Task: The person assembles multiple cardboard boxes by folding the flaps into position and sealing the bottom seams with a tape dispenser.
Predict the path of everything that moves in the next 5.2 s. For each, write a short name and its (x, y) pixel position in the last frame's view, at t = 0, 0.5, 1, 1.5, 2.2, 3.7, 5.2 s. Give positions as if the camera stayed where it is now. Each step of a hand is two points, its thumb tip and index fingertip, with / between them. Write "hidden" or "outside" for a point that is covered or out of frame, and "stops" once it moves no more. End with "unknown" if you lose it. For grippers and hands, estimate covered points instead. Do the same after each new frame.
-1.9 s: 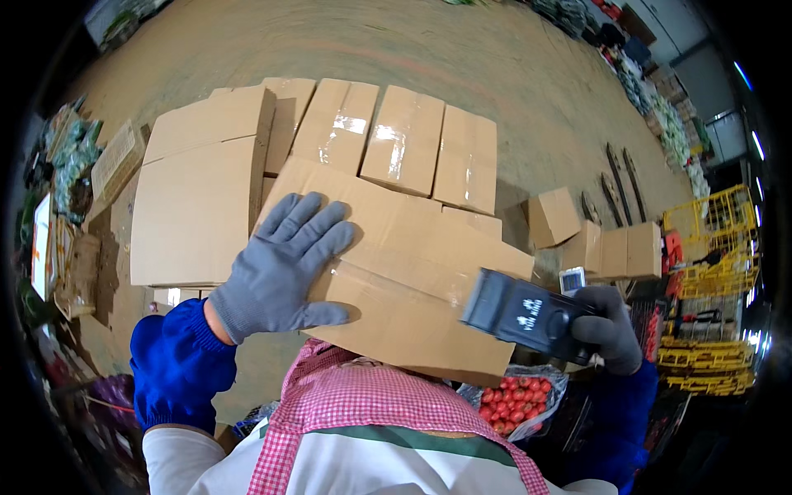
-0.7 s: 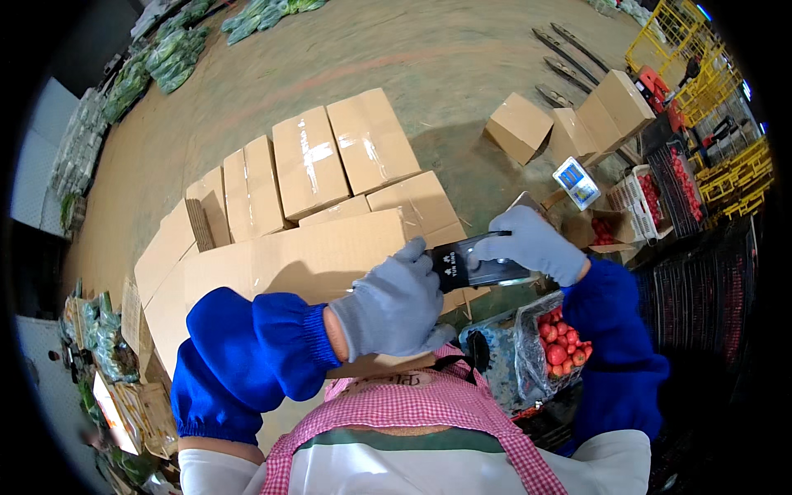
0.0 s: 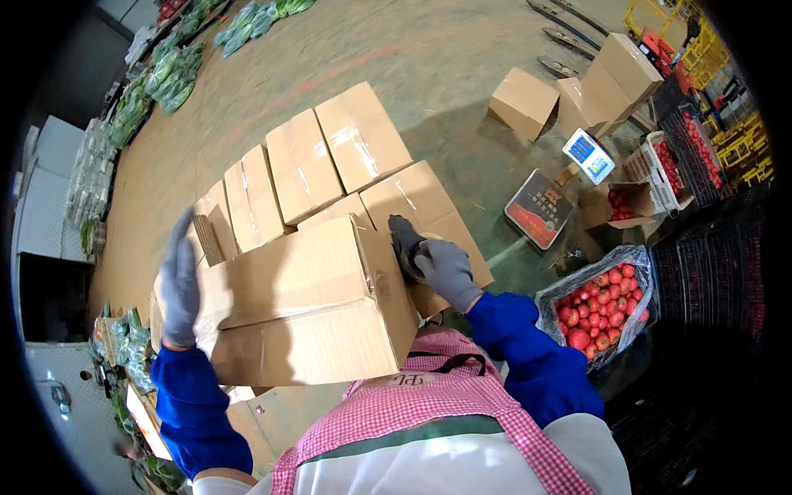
brown cardboard box: (309, 303) (139, 431) outside outside outside stops
brown cardboard box: (195, 330) (195, 330) (195, 330) (195, 330) (195, 330) (206, 314) (239, 262)
left hand: (186, 239)/(189, 214) (198, 358)/(225, 349) (199, 465)/(186, 450) outside (238, 428)/(241, 421) (216, 380)/(208, 379) (162, 256)/(152, 222)
right hand: (418, 257)/(424, 250) (377, 304)/(389, 266) (209, 392)/(202, 368) outside (249, 373)/(255, 368) (247, 331)/(258, 305) (202, 288)/(216, 261)

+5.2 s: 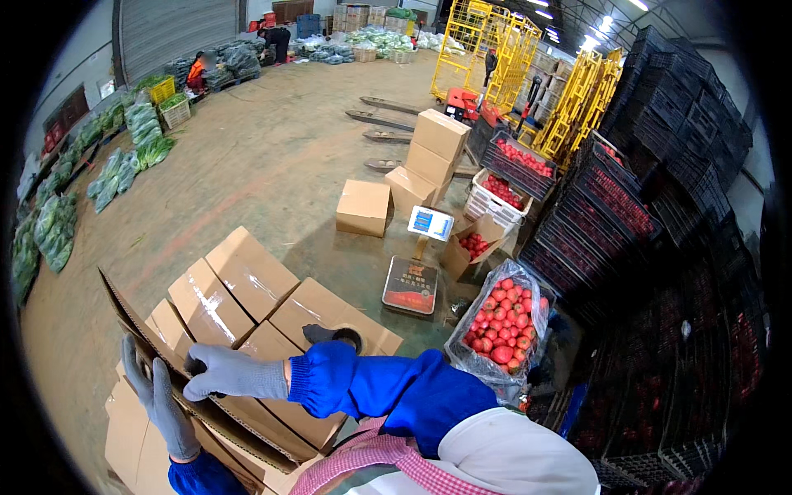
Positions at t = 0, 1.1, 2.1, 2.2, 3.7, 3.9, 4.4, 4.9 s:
brown cardboard box: (198, 390) (164, 409) (167, 393) (167, 393) (193, 417) (191, 417) (182, 423) (189, 411)
left hand: (150, 364)/(129, 337) (232, 417)/(214, 407) (153, 456)/(157, 458) (149, 453)/(156, 461) (174, 465)/(156, 456) (179, 464)/(141, 452) (219, 472)/(180, 467) (180, 413)/(161, 383)
right hand: (193, 390)/(195, 371) (134, 269)/(118, 265) (210, 250)/(228, 238) (214, 253)/(232, 241) (235, 333)/(226, 333) (212, 292)/(206, 288) (219, 384)/(188, 362) (248, 425)/(215, 402)

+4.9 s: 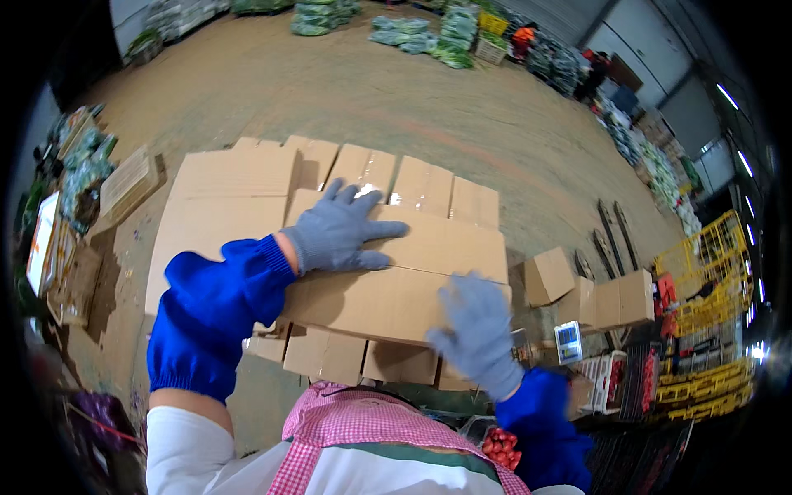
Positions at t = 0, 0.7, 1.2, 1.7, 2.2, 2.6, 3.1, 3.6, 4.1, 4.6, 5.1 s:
black tape dispenser: hidden hidden (481, 334) (473, 335) (522, 269) (440, 249) (448, 254) (438, 250) (447, 285) (442, 284) (435, 275)
brown cardboard box: (396, 270) (423, 286) (446, 281) (425, 278) (419, 285) (383, 307) (384, 292) (384, 292) (384, 292) (392, 295) (374, 280)
left hand: (388, 261)/(404, 226) (413, 289)/(413, 241) (418, 294)/(414, 244) (401, 294)/(394, 243) (406, 298)/(398, 237) (399, 278)/(379, 224) (408, 165)/(414, 221) (414, 182)/(404, 209) (376, 197)/(365, 215) (373, 236)/(367, 239) (406, 343)/(388, 281)
right hand: (430, 341)/(440, 301) (463, 320)/(467, 296) (472, 339)/(493, 334) (459, 350)/(476, 352) (555, 293)/(546, 279) (470, 277)/(472, 269) (488, 265)/(459, 271) (473, 271)/(460, 268) (478, 301)/(466, 301) (487, 289)/(465, 296) (469, 297)/(467, 290)

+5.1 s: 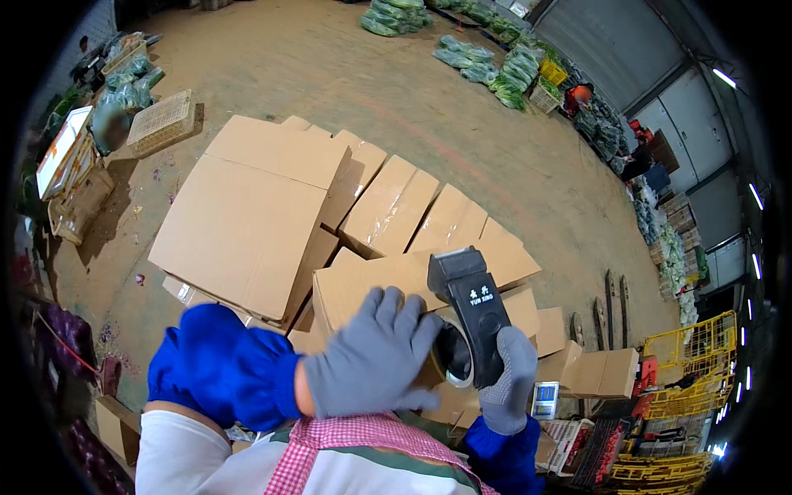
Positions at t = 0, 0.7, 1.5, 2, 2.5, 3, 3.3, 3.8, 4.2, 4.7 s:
black tape dispenser: (468, 316) (473, 431) (436, 431) (415, 417) (544, 409) (543, 413) (497, 419) (514, 410) (500, 403) (497, 404)
brown cardboard box: (415, 309) (424, 319) (438, 319) (438, 310) (399, 353) (407, 355) stops
left hand: (424, 373)/(423, 311) (405, 388)/(406, 320) (405, 389)/(410, 331) (398, 388)/(409, 332) (318, 346)/(309, 279) (415, 354)/(421, 298) (477, 386)/(474, 397) (316, 215)/(312, 236) (339, 270)/(325, 280) (351, 296)/(341, 305)
right hand: (494, 344)/(493, 336) (512, 451)/(487, 440) (457, 442)/(455, 448) (440, 408)/(430, 414) (567, 422)/(562, 408) (581, 417)/(558, 404) (548, 441)/(522, 429) (553, 418)/(540, 415) (541, 405)/(529, 409) (540, 404)/(535, 420)

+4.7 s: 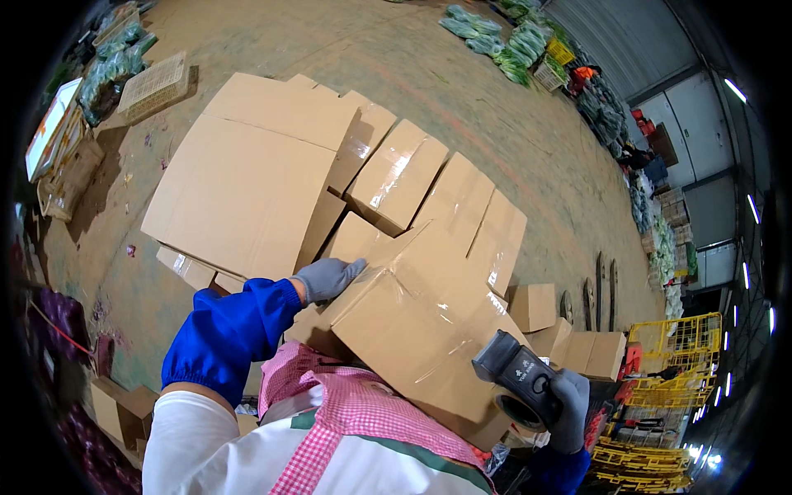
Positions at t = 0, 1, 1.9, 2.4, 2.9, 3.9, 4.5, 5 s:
black tape dispenser: (517, 381) (557, 454) (512, 434) (489, 377) (466, 359) stops
brown cardboard box: (427, 328) (503, 369) (476, 348) (565, 399) (555, 393) hidden hidden hidden
left hand: (366, 266)/(353, 274) (428, 384)/(469, 312) (486, 440)/(494, 421) (525, 432)/(538, 411) (352, 228)/(358, 201) (109, 474)/(102, 452) outside outside
right hand: (558, 382)/(552, 398) (572, 459)/(569, 452) (519, 433)/(520, 433) (484, 389)/(483, 390) (514, 391)/(521, 370) (162, 442)/(150, 385) (195, 493)/(184, 483) (228, 407)/(227, 393)

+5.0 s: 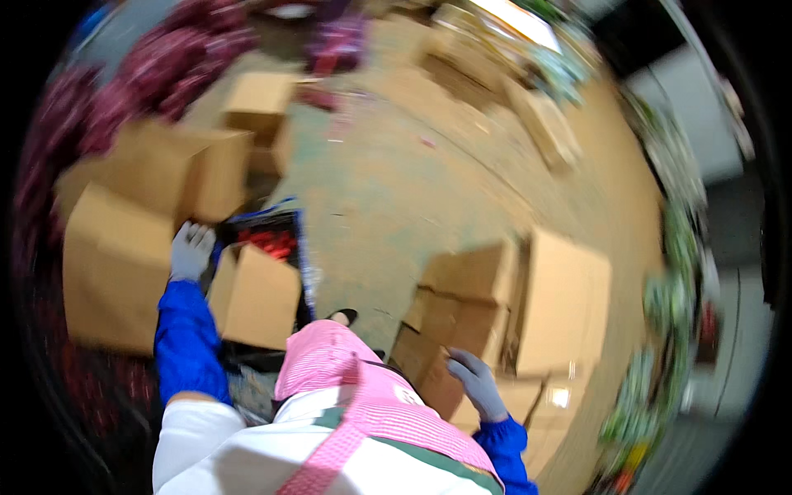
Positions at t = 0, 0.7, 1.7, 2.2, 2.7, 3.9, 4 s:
brown cardboard box: (118, 270) (218, 282) hidden hidden hidden hidden hidden
brown cardboard box: (563, 307) (563, 307) (538, 295) (558, 361) (549, 446) (529, 458) (531, 459)
left hand: (196, 227)/(199, 229) (523, 313)/(518, 307) (531, 234)/(523, 224) (560, 290)/(544, 285) (593, 469)/(601, 456) stops
right hand: (451, 364)/(449, 352) (457, 459)/(454, 452) (513, 361)/(509, 368) (574, 440)/(572, 434) (558, 487)/(545, 493) outside outside

